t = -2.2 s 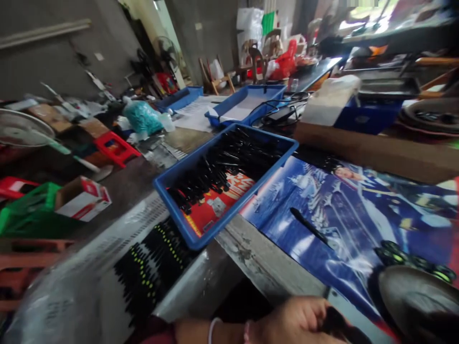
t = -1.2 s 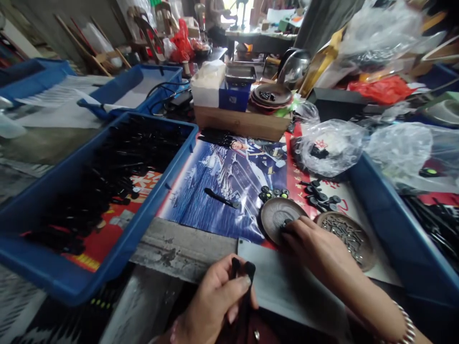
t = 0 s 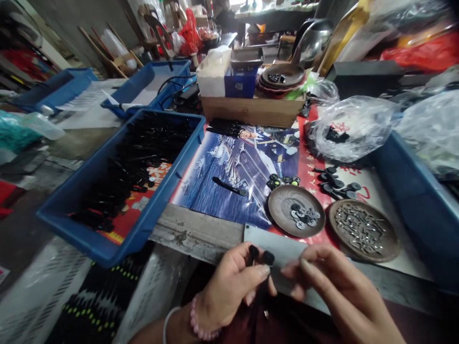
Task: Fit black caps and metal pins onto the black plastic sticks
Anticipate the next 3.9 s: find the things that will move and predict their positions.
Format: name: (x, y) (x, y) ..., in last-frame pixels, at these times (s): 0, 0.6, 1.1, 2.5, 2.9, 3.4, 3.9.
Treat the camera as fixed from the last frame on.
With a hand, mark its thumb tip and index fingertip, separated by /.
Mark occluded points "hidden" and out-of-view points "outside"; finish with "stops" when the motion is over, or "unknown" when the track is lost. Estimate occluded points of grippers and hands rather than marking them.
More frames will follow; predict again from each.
pair of black plastic sticks: (261, 265) (262, 272) (259, 270) (266, 276) (268, 276) (256, 264) (257, 274)
left hand: (269, 264)/(268, 266) (276, 283)/(272, 280) (274, 277)/(269, 277) (277, 269)/(268, 279) (278, 273)/(269, 273) (263, 250)/(260, 254) (262, 259)/(258, 260)
right hand: (302, 263)/(296, 267) (278, 262)/(281, 280) (273, 256)/(281, 278) (271, 258)/(280, 282) (271, 258)/(280, 282) (263, 295)/(265, 252) (257, 301)/(260, 269)

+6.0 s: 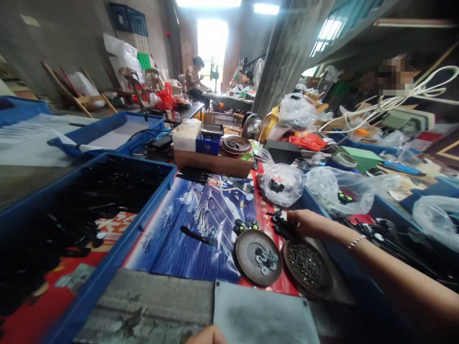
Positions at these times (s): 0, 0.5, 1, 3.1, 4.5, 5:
pair of black plastic sticks: hidden hidden outside outside (256, 304) (260, 312)
black plastic cap: hidden hidden (255, 317) (242, 339) (260, 282) (264, 292)
right hand: (281, 222)/(289, 226) (297, 227)/(293, 220) (253, 297)/(257, 315) (238, 320)/(245, 342) unknown

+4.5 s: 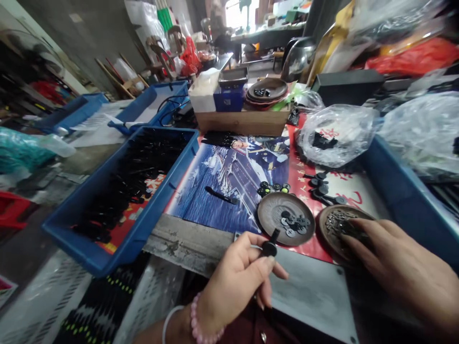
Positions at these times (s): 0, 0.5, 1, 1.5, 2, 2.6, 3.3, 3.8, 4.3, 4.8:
pair of black plastic sticks: (267, 254) (271, 262) (265, 266) (254, 276) (253, 277) (258, 289) (249, 293) (222, 291) (220, 281) (229, 282)
black plastic cap: (274, 238) (279, 247) (274, 251) (270, 259) (268, 260) (274, 271) hidden hidden hidden hidden
left hand: (276, 252)/(267, 251) (279, 262)/(271, 262) (273, 269)/(265, 265) (258, 284)/(266, 271) (254, 290)/(262, 270) (270, 296)/(271, 288) (261, 302)/(261, 301) (223, 298)/(240, 294) (221, 290)/(229, 279) (232, 281)/(242, 292)

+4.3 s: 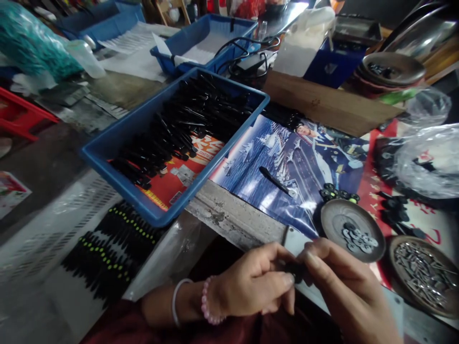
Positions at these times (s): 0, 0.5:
pair of black plastic sticks: (291, 269) (301, 274)
left hand: (297, 280)/(299, 270) (307, 274)/(309, 286)

